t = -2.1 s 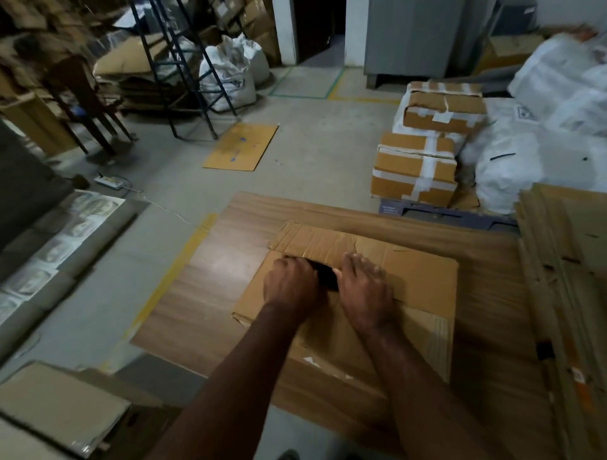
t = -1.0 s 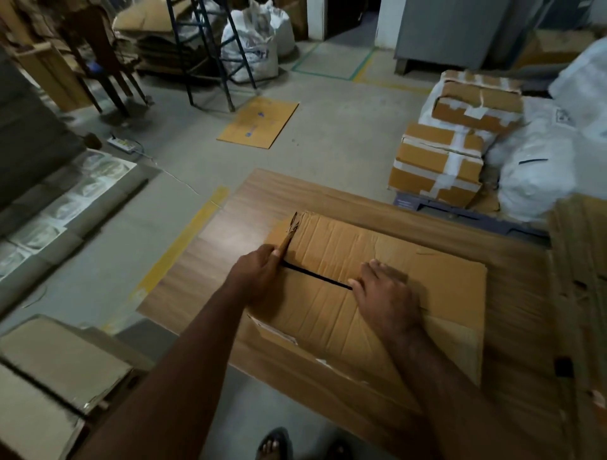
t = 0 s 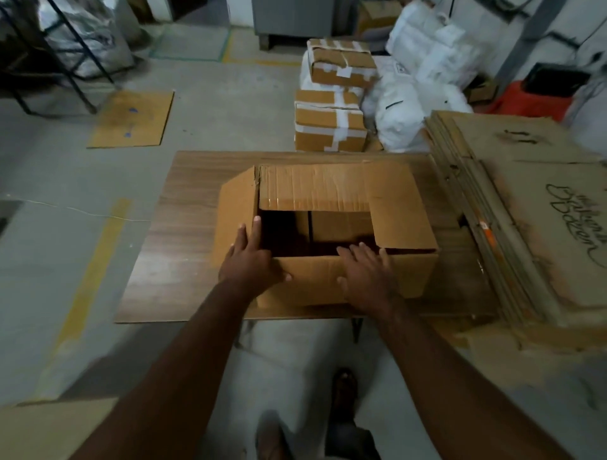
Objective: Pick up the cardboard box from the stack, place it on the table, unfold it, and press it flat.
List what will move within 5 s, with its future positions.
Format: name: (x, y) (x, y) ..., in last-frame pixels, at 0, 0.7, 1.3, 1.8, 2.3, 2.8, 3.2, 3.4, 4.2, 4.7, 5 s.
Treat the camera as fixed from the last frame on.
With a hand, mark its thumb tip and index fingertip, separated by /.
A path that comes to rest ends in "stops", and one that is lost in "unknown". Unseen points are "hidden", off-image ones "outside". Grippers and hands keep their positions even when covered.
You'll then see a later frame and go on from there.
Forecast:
brown cardboard box with white label and torn sticker marks: (330, 232) (336, 230) (337, 227) (339, 227) (338, 214) (339, 215) (338, 214) (336, 208) (337, 175) (338, 193) (335, 191)
left hand: (290, 280)/(279, 255) (290, 245)/(271, 216) (313, 233)/(279, 203) (315, 230)/(283, 200) (329, 239)/(295, 233) (332, 248)/(293, 243) (305, 271)/(294, 252) (296, 258)/(293, 244) (288, 134)/(262, 114) (291, 142)/(267, 128) (280, 138)/(251, 121)
right hand: (337, 277)/(339, 243) (333, 232)/(354, 209) (393, 233)/(423, 200) (358, 231)/(358, 214) (346, 176)/(353, 132) (350, 182)/(359, 151) (361, 269)/(361, 245) (367, 252)/(365, 235) (377, 141)/(402, 118) (380, 152)/(405, 135) (380, 147)/(411, 129)

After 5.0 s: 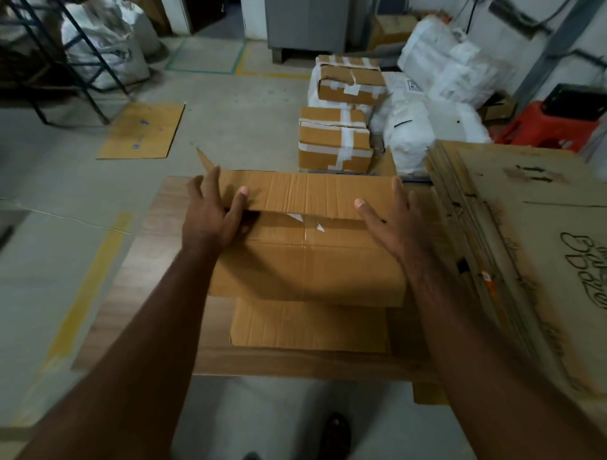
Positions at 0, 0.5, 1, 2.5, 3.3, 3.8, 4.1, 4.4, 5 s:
brown cardboard box with white label and torn sticker marks: (306, 247) (300, 236) (303, 250) (338, 242) (331, 242) (296, 248) (258, 259) (257, 278) (240, 277)
left hand: (245, 188)/(217, 167) (278, 301)/(267, 228) (253, 319)/(268, 240) (298, 247)/(317, 197) (275, 248)/(256, 188) (192, 243)/(190, 252) (140, 285)/(141, 294) (141, 325)/(142, 334) (135, 299)/(140, 315)
right hand: (358, 200)/(397, 178) (311, 295)/(342, 229) (318, 317)/(330, 243) (446, 258)/(448, 256) (334, 199)/(337, 175) (295, 202)/(301, 176) (222, 253)/(232, 226) (220, 300)/(224, 275) (192, 339)/(201, 318)

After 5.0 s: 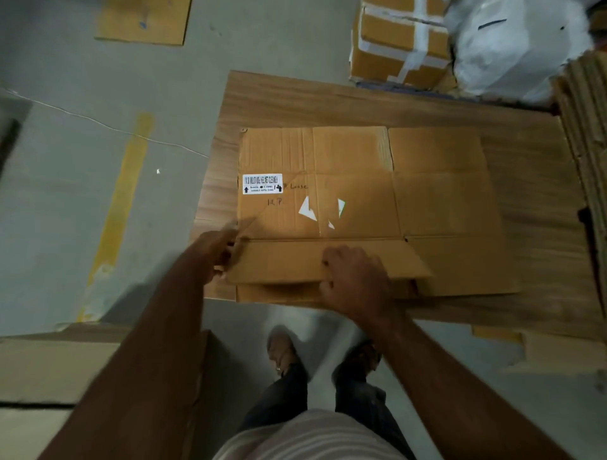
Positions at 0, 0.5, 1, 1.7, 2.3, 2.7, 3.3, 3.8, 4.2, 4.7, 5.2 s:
brown cardboard box with white label and torn sticker marks: (370, 213) (367, 182) (419, 193) (495, 214) outside outside outside outside outside outside outside
left hand: (241, 227)/(244, 244) (278, 206)/(276, 211) (443, 288)/(438, 295) (426, 251)/(414, 244) outside/(586, 294) outside outside outside outside outside outside
right hand: (324, 278)/(326, 256) (378, 267)/(380, 244) (479, 291)/(483, 291) (522, 292)/(521, 291) outside outside outside outside outside outside outside

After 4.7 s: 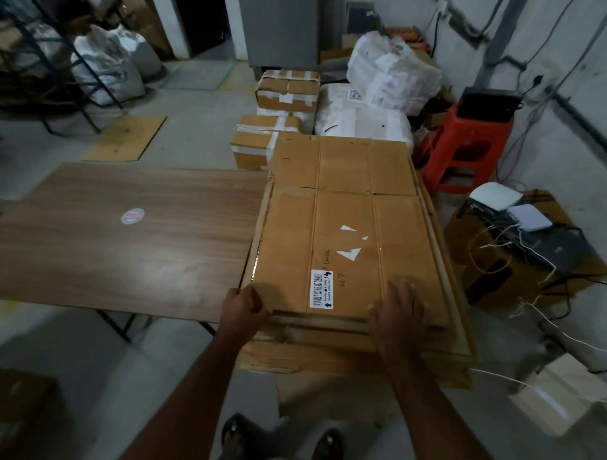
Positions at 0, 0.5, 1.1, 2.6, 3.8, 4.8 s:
brown cardboard box with white label and torn sticker marks: (343, 230) (342, 237) hidden hidden hidden (318, 217)
left hand: (269, 314)/(259, 297) (219, 312)/(211, 290) outside outside outside outside
right hand: (372, 307)/(390, 282) (247, 315)/(258, 289) outside outside outside outside/(85, 251)

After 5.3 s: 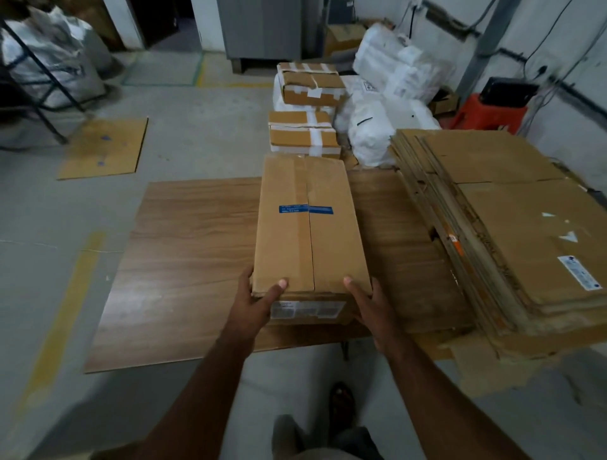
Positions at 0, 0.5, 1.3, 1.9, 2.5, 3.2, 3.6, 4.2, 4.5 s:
cardboard box with blue tape strip: (309, 235) (314, 229) (319, 222) (316, 225) (301, 234) (305, 232) (321, 229) (310, 232) (313, 229)
left hand: (283, 283)/(263, 265) (282, 278)/(269, 264) (303, 297)/(287, 268) (310, 304)/(308, 293) (293, 330)/(298, 326) (291, 196)/(261, 210) (327, 211)/(306, 188) (296, 240)/(276, 217) (294, 238)/(275, 211)
right hand: (344, 279)/(355, 274) (351, 267)/(365, 263) (341, 258)/(372, 227) (311, 274)/(333, 232) (286, 303)/(299, 270) (330, 208)/(351, 211) (303, 259)/(313, 270) (327, 250)/(339, 220) (326, 241)/(336, 217)

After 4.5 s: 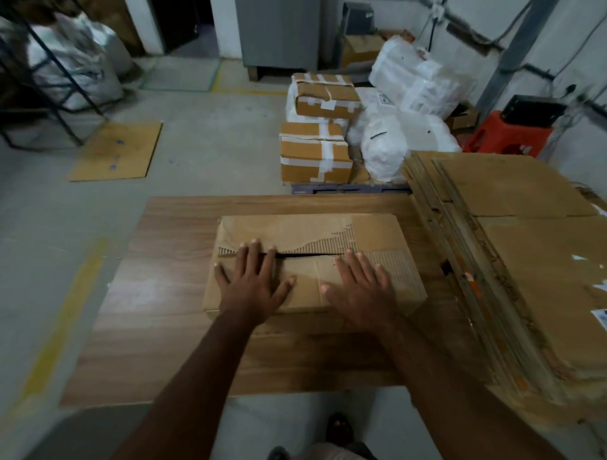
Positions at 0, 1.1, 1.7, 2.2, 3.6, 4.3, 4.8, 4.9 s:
cardboard box with blue tape strip: (313, 267) (323, 265) (327, 264) (318, 266) (283, 274) (287, 278) (306, 280) (312, 282)
left hand: (291, 279)/(272, 244) (280, 258)/(222, 256) (247, 224)/(236, 226) (198, 219)/(187, 221) (252, 242)/(246, 229) (281, 265)/(251, 227) (289, 279)/(274, 233) (286, 280)/(272, 234)
right hand: (326, 283)/(339, 254) (305, 225)/(320, 225) (305, 218)/(323, 225) (310, 215)/(322, 220) (290, 305)/(298, 281) (296, 303)/(300, 318) (391, 265)/(401, 225) (414, 262)/(439, 229)

